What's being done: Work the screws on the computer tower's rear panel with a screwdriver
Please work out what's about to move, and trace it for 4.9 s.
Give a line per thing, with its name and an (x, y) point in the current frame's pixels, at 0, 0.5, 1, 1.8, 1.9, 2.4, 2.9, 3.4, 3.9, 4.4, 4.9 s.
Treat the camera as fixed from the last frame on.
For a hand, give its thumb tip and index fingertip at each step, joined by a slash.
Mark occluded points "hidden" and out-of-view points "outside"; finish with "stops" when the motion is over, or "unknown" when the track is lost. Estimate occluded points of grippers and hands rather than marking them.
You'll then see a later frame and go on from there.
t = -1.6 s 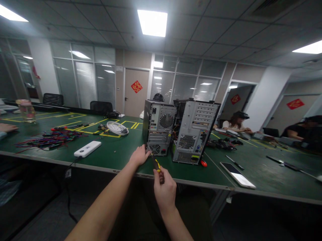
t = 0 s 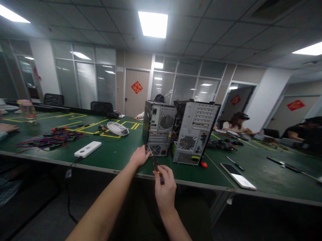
right hand: (158, 171)/(156, 167) (157, 172)/(157, 166) (158, 171)/(156, 164) (158, 171)/(156, 164) (158, 171)/(156, 164) (158, 172)/(156, 164) (155, 171)/(154, 166) (152, 168)/(151, 164) (152, 168)/(151, 167) (151, 166)/(150, 166) (152, 164)/(151, 164)

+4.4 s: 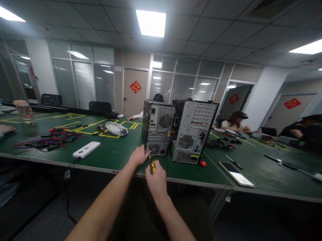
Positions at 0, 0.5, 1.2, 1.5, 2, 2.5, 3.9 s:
right hand: (151, 166)/(149, 165) (151, 164)/(150, 164) (153, 160)/(152, 161) stops

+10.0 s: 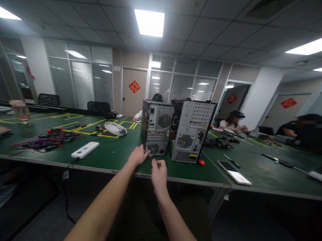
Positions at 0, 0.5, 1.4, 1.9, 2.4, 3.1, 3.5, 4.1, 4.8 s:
yellow and black screwdriver: (154, 161) (155, 163) (153, 160) (153, 159) (154, 158) (156, 156) (159, 155) (161, 155) (158, 157)
right hand: (154, 158)/(155, 163) (153, 163)/(154, 164) (155, 166)/(152, 161) (156, 166)/(153, 160) (158, 164)/(153, 159) (156, 160)/(152, 157) (158, 159)/(155, 156) (161, 159)/(158, 155) (159, 162)/(156, 158)

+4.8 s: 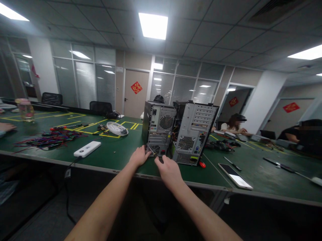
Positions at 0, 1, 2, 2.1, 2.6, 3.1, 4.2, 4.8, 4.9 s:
yellow and black screwdriver: (159, 158) (155, 162) (155, 157) (155, 157) (154, 157) (153, 157) stops
right hand: (160, 163)/(157, 159) (155, 165)/(155, 164) (157, 163)/(154, 158) (157, 163)/(155, 158) (156, 164)/(153, 159) (154, 163)/(152, 158) stops

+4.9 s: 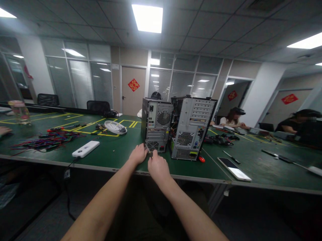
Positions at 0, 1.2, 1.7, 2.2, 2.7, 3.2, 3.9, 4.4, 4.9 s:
yellow and black screwdriver: (151, 154) (165, 149) (162, 151) (167, 162) (166, 177) (166, 188) (174, 172) (174, 173) (176, 172)
left hand: (148, 149)/(145, 148) (148, 148)/(144, 145) (147, 144)/(140, 149) (114, 146)/(112, 146) (112, 151)/(113, 151) (140, 148)/(138, 149) (161, 151)/(159, 150) (162, 150)/(160, 151) (165, 152)/(163, 154)
right hand: (152, 159)/(152, 155) (162, 150)/(165, 149) (159, 153)/(162, 152) (163, 163)/(165, 163) (163, 178)/(164, 177) (162, 188)/(163, 185) (174, 176)/(173, 171) (174, 175)/(173, 169) (177, 174)/(175, 169)

